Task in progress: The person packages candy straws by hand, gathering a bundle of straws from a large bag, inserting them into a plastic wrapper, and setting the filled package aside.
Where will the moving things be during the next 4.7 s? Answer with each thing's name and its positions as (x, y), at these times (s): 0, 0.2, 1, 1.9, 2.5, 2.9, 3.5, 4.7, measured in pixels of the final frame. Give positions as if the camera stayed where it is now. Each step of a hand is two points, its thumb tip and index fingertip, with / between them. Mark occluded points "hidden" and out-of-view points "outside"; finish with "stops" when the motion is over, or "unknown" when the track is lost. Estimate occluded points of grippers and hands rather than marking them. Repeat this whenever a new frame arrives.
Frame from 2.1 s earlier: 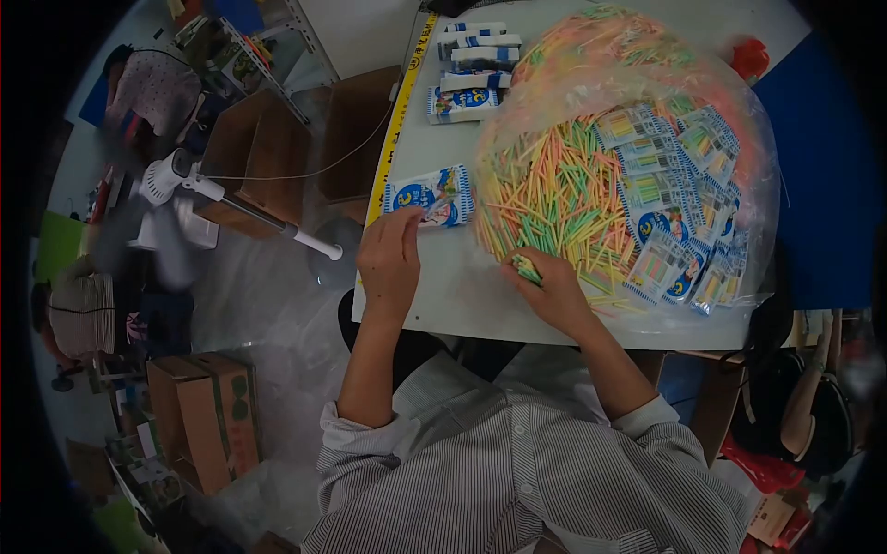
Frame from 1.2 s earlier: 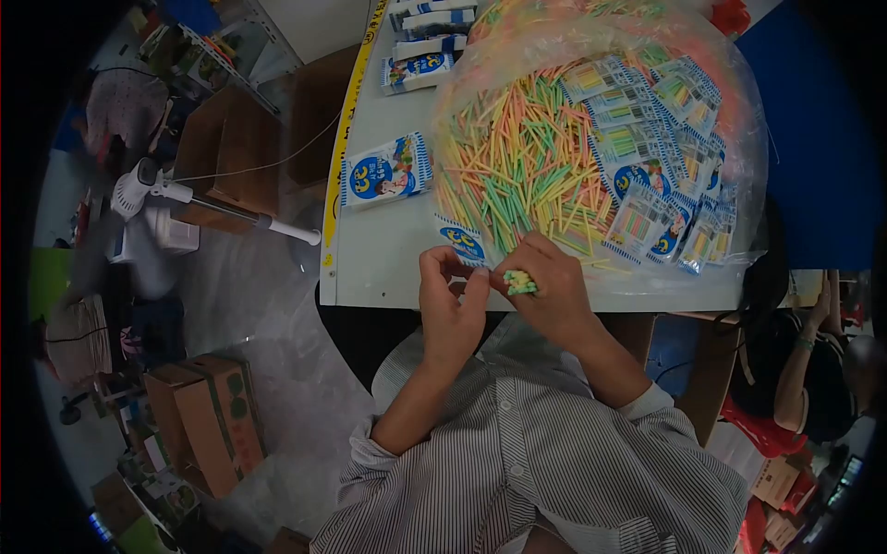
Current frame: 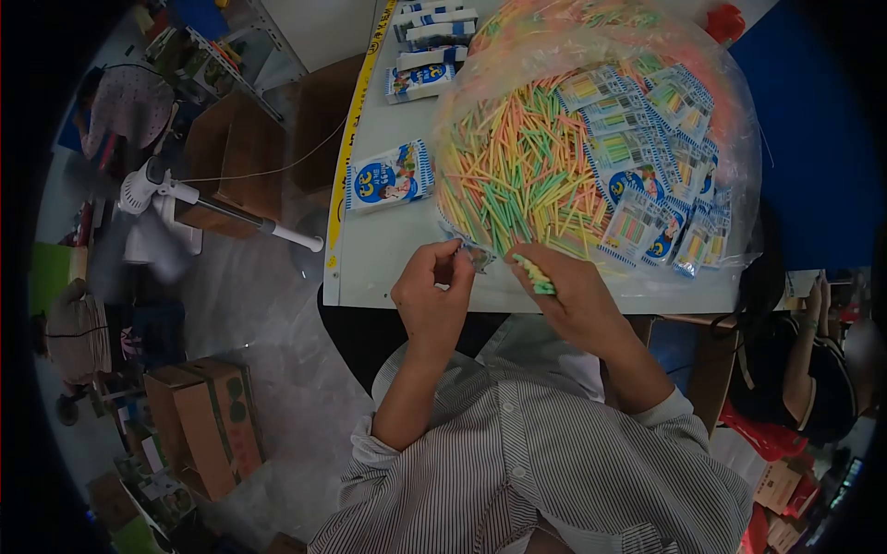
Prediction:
blue and white candy wrapper: (468, 251) (487, 257) (509, 271) (502, 285) (637, 260) (680, 243) (687, 244) (687, 244)
bundle of colorful candy straws: (534, 274) (513, 277) (513, 273) (503, 286) (635, 261) (679, 246) (687, 247) (687, 247)
left hand: (462, 254)/(455, 243) (481, 255)/(473, 244) (495, 257)/(487, 262) (522, 302)/(515, 291) (536, 282)/(533, 265) (517, 275)/(515, 263) (484, 230)/(482, 221) (510, 206)/(500, 205)
right hand: (514, 284)/(522, 253) (527, 293)/(520, 253) (532, 283)/(512, 211) (545, 291)/(548, 258) (641, 271)/(640, 261) (685, 252)/(698, 243) (571, 213)/(564, 193) (523, 201)/(538, 208)

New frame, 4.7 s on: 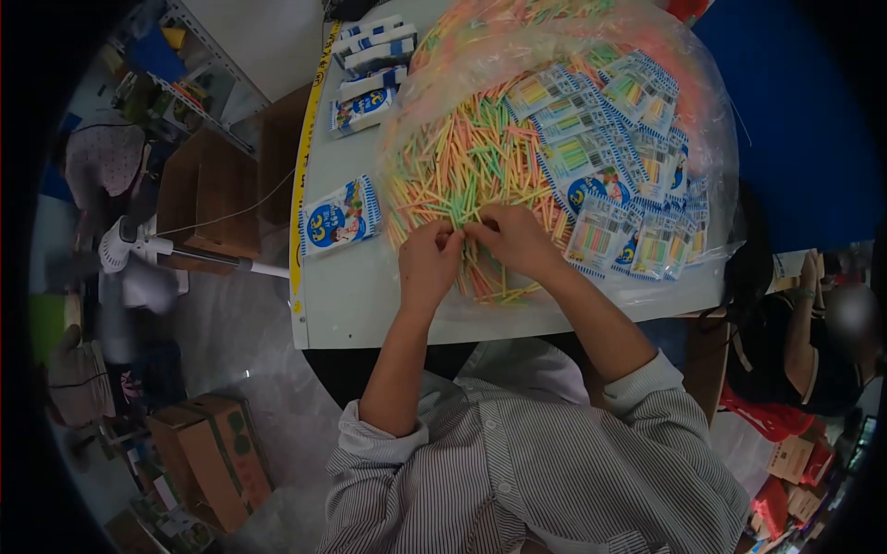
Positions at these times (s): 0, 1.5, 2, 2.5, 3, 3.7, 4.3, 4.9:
bundle of mostly green and yellow candy straws: (459, 219) (460, 234) (438, 209) (443, 253) (446, 285) (434, 293) stops
left hand: (461, 234)/(452, 233) (469, 225)/(482, 225) (447, 194)/(463, 189) (455, 247)/(469, 242) (460, 281)/(477, 279) (443, 292)/(457, 296) (438, 293)/(455, 305) (440, 298)/(457, 306)
right hand: (472, 227)/(490, 232) (481, 177)/(476, 168) (492, 171)/(464, 168) (482, 216)/(454, 199) (463, 258)/(445, 248) (446, 283)/(446, 268) stops

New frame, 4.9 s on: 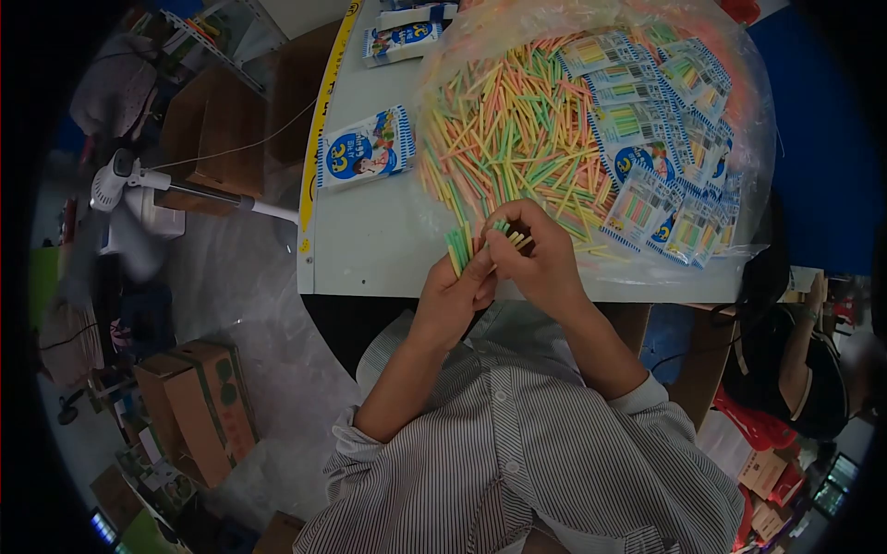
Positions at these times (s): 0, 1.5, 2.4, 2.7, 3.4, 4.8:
blue and white candy wrapper: (364, 147) (364, 147) (364, 147) (364, 147) (362, 150) (441, 209)
bundle of mostly green and yellow candy straws: (477, 247) (472, 266) (478, 286) (476, 275) (462, 214) (513, 244)
left hand: (481, 246)/(498, 259) (481, 265)/(500, 278) (493, 288)/(503, 303) (489, 286)/(499, 300) (368, 177)/(364, 156) (452, 245)/(435, 231)
right hand: (488, 237)/(489, 219) (477, 246)/(471, 245) (465, 270)/(457, 259) (466, 266)/(447, 276) (435, 220)/(442, 209) (478, 248)/(490, 238)

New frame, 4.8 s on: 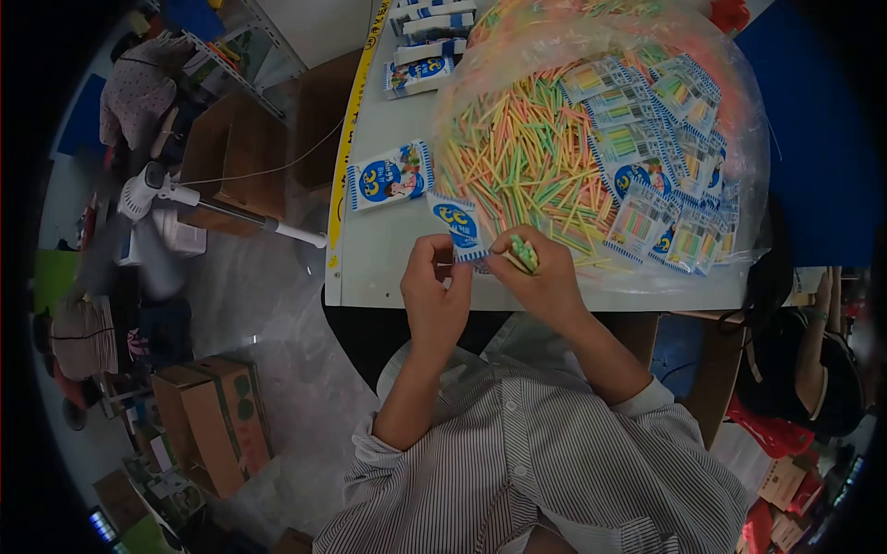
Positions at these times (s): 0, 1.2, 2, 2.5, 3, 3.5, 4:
blue and white candy wrapper: (457, 227) (489, 223) (486, 224) (502, 232) (512, 237) (521, 244) (592, 237)
bundle of mostly green and yellow candy straws: (521, 255) (514, 226) (489, 222) (502, 227) (513, 239) (522, 244) (592, 237)
left hand: (468, 257)/(453, 245) (483, 224)/(475, 216) (481, 221)/(469, 223) (485, 219)/(474, 220) (497, 223)/(485, 224) (524, 259)/(468, 189) (633, 260)/(619, 241)
right hand: (491, 260)/(500, 250) (516, 247)/(526, 216) (514, 229)/(497, 209) (529, 231)/(530, 215) (536, 242)/(522, 222) (560, 240)/(553, 226) (595, 259)/(598, 240)

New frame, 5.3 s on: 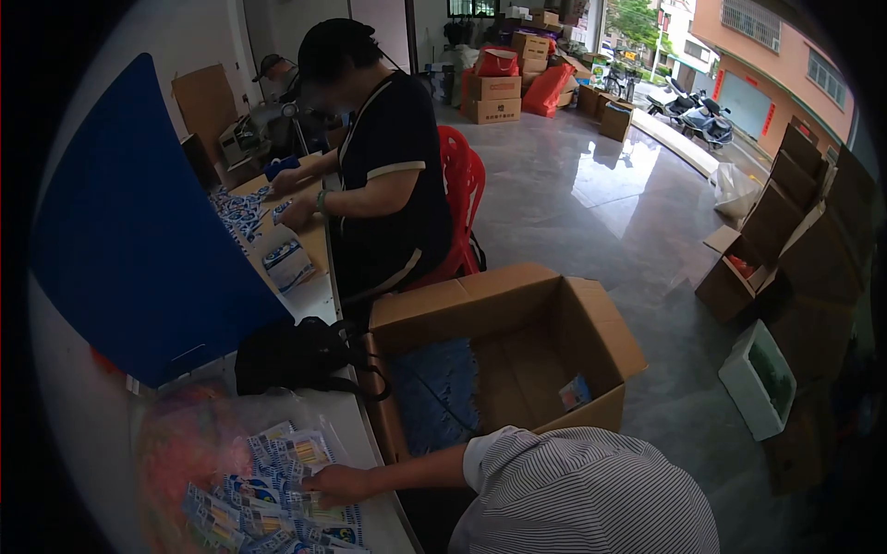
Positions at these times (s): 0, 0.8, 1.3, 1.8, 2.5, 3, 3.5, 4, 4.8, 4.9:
bundle of mostly green and yellow candy straws: (312, 488) (322, 503) stops
right hand: (329, 509)/(310, 493) (311, 503)/(295, 490) outside outside outside outside outside outside outside outside

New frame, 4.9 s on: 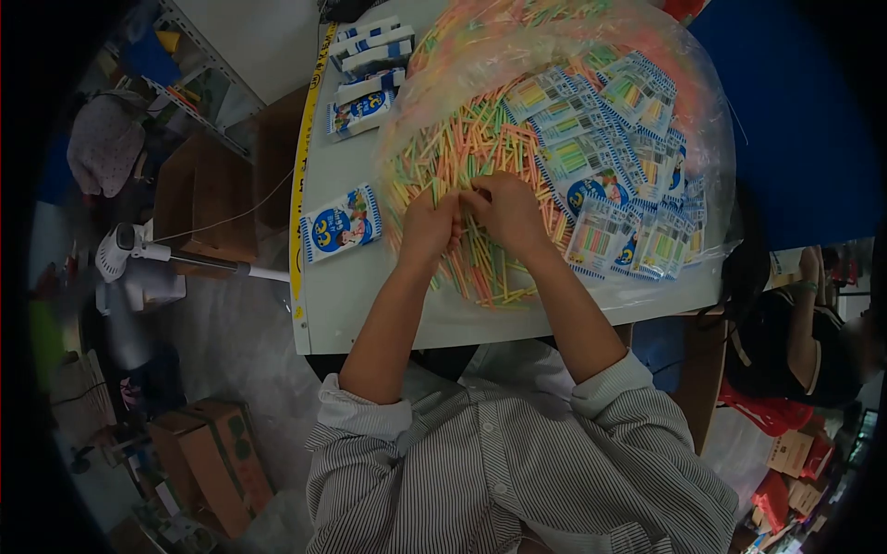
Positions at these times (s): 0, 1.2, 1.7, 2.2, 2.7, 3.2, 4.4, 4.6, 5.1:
bundle of yellow, pink and green candy straws: (443, 195) (430, 239) (413, 219) (442, 256) (440, 292) (428, 299) (423, 309) stops
left hand: (457, 192)/(457, 212) (441, 221)/(453, 219) (424, 204)/(438, 191) (451, 259)/(468, 251) (451, 291)/(472, 291) (445, 303)/(460, 305) (436, 309)/(451, 311) stops
right hand: (470, 194)/(482, 198) (481, 163)/(484, 158) (476, 184)/(456, 169) (490, 201)/(438, 200) (471, 252)/(454, 245) (450, 286)/(452, 278) (439, 295)/(432, 281) (440, 295)/(436, 281) (435, 301)/(432, 282)

